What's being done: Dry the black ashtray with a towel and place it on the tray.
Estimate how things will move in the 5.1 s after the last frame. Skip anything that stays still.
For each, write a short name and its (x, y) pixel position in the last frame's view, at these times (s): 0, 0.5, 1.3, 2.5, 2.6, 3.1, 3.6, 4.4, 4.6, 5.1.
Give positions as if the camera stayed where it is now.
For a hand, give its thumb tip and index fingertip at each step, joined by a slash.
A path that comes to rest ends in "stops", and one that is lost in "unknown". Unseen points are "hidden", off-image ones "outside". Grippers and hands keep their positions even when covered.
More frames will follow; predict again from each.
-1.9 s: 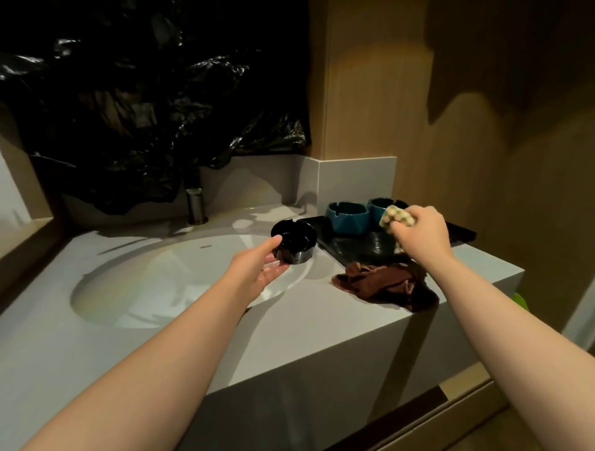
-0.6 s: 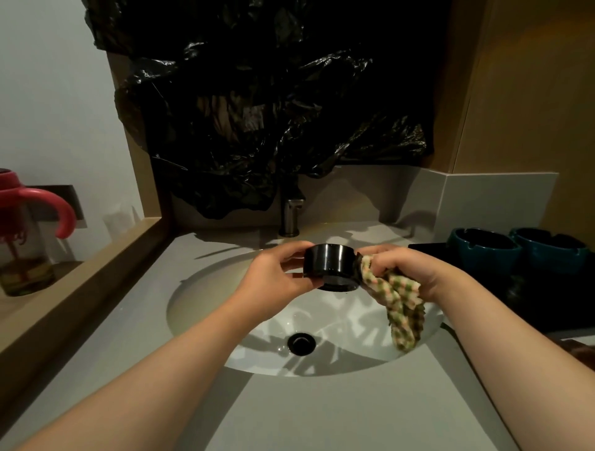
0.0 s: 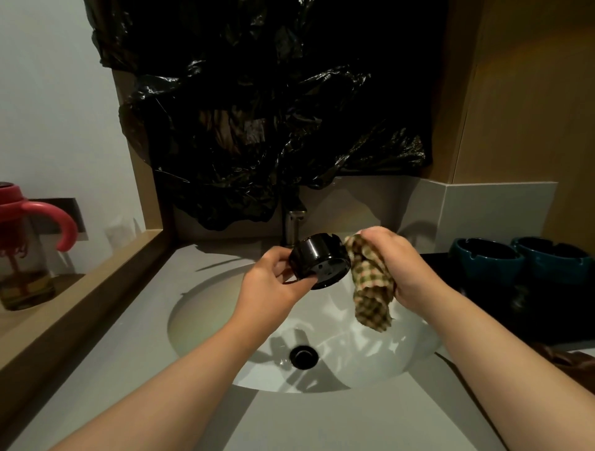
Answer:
black ashtray: (320, 260) (323, 279) (312, 276) (318, 274) (318, 274) (314, 269) (317, 257) (325, 284) (318, 278) (316, 271)
green checkered towel: (371, 284) (379, 305) (341, 260) (351, 285) (331, 249) (336, 240) (340, 230) (359, 275) (374, 287) (358, 294)
left hand: (316, 278)/(303, 259) (317, 296)/(310, 274) (313, 286)/(310, 263) (317, 281)/(308, 257) (318, 281)/(310, 259) (319, 279)/(310, 257) (318, 273)/(305, 255) (327, 298)/(320, 252) (315, 290)/(307, 258) (316, 278)/(302, 252)
right hand: (356, 234)/(346, 242) (332, 273)/(329, 254) (325, 259)/(324, 257) (335, 246)/(324, 239) (333, 251)/(321, 239) (327, 250)/(316, 239) (343, 239)/(330, 224) (336, 289)/(331, 262) (337, 253)/(335, 236) (341, 251)/(330, 244)

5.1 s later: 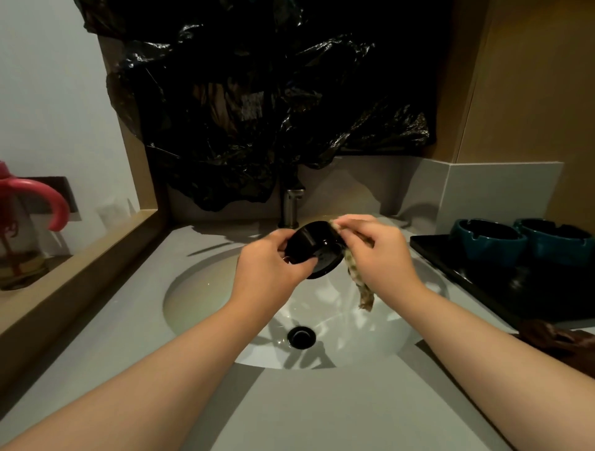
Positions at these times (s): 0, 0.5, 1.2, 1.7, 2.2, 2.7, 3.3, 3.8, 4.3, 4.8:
black ashtray: (315, 249) (309, 248) (321, 241) (317, 258) (320, 250) (315, 258) (317, 240) (319, 256) (316, 252) (317, 271)
green checkered towel: (357, 272) (318, 223) (377, 250) (388, 251) (356, 251) (367, 260) (380, 273) (370, 253) (342, 234) (354, 260)
left hand: (314, 257)/(300, 230) (316, 254)/(299, 227) (316, 259)/(305, 239) (314, 269)/(311, 240) (316, 260)/(310, 234) (319, 264)/(312, 237) (312, 252)/(301, 232) (314, 267)/(310, 238) (316, 260)/(313, 235) (313, 257)/(313, 261)
right hand: (341, 229)/(329, 222) (330, 225)/(313, 210) (338, 249)/(337, 219) (357, 211)/(356, 191) (346, 230)/(334, 222) (336, 235)/(320, 231) (335, 246)/(335, 225) (333, 258)/(334, 214) (335, 231)/(323, 223) (332, 242)/(335, 230)

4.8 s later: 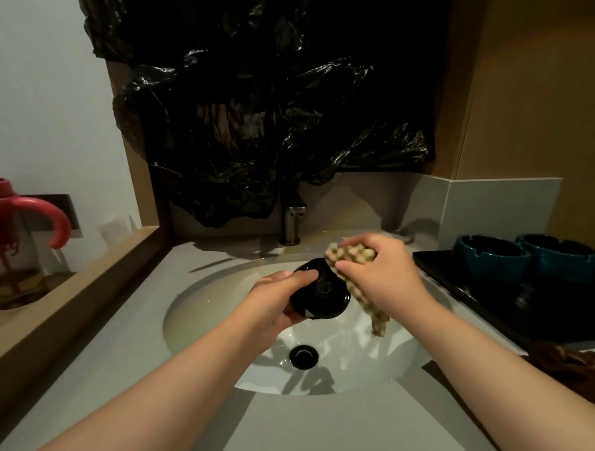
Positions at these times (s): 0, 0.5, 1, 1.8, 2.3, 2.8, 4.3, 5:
black ashtray: (320, 289) (314, 279) (309, 282) (311, 285) (302, 274) (320, 285) (325, 287) (325, 284)
green checkered towel: (357, 279) (347, 274) (341, 301) (348, 291) (337, 296) (346, 278) (356, 283) (358, 286)
left hand: (315, 276)/(315, 279) (304, 274)/(314, 267) (301, 273)/(313, 270) (299, 276)/(298, 269) (292, 271)/(304, 266) (301, 275)/(315, 270) (305, 280)/(318, 275) (307, 278)/(314, 271)
right hand: (335, 260)/(337, 248) (332, 262)/(328, 247) (314, 271)/(313, 269) (331, 260)/(327, 248) (320, 272)/(312, 266) (333, 262)/(323, 256) (341, 264)/(333, 265) (357, 280)/(345, 278)

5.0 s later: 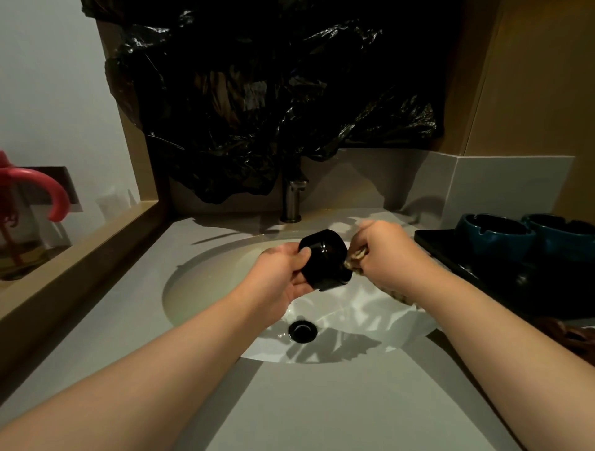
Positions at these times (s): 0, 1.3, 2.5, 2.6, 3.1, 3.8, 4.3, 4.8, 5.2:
black ashtray: (325, 259) (337, 262) (310, 255) (311, 253) (317, 252) (313, 274) (317, 283) (314, 278) (313, 275)
green checkered towel: (359, 262) (408, 293) (334, 280) (334, 275) (341, 277) (339, 242) (368, 310) (353, 315) (320, 267)
left hand: (307, 253)/(314, 246) (311, 236)/(320, 255) (307, 244)/(302, 252) (307, 242)/(304, 251) (310, 241)/(314, 251) (297, 245)/(295, 265) (309, 252)/(299, 271) (312, 252)/(302, 272) (306, 246)/(299, 269)
right hand: (358, 256)/(345, 254) (351, 245)/(352, 259) (308, 265)/(304, 260) (310, 264)/(300, 253) (323, 256)/(313, 254) (363, 243)/(333, 232) (348, 271)/(335, 276) (347, 279)/(350, 280) (338, 272)/(329, 270)

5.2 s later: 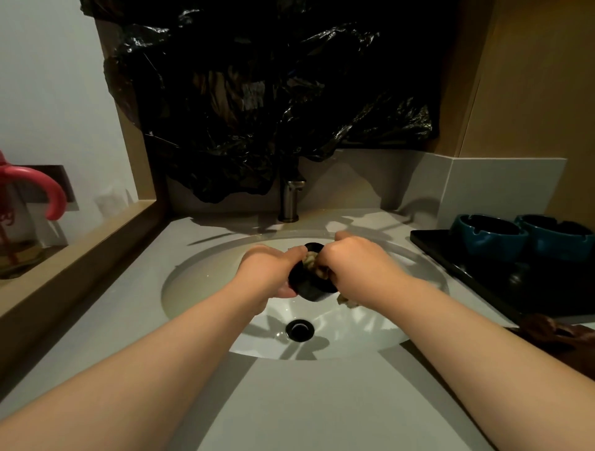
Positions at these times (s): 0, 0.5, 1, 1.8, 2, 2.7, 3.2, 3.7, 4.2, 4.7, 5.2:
black ashtray: (311, 274) (314, 261) (311, 258) (307, 275) (301, 271) (323, 248) (460, 237) (536, 252) (586, 264) outside (568, 269)
green checkered towel: (318, 266) (330, 301) (331, 288) (347, 314) (364, 283) (410, 268) outside outside outside stops
left hand: (305, 245)/(297, 267) (309, 240)/(309, 258) (309, 238)/(309, 259) (298, 250)/(289, 268) (286, 254)/(280, 268) (305, 235)/(307, 251) (451, 231)/(434, 240) (533, 241)/(493, 250) (561, 251)/(545, 253) (488, 248)/(474, 236) (480, 271)/(475, 256)
right hand: (336, 271)/(327, 269) (321, 265)/(326, 277) (320, 252)/(303, 259) (335, 273)/(320, 279) (357, 240)/(332, 231) (395, 214)/(374, 217) outside outside (593, 289)/outside (585, 246)/outside (546, 268)/(567, 238)

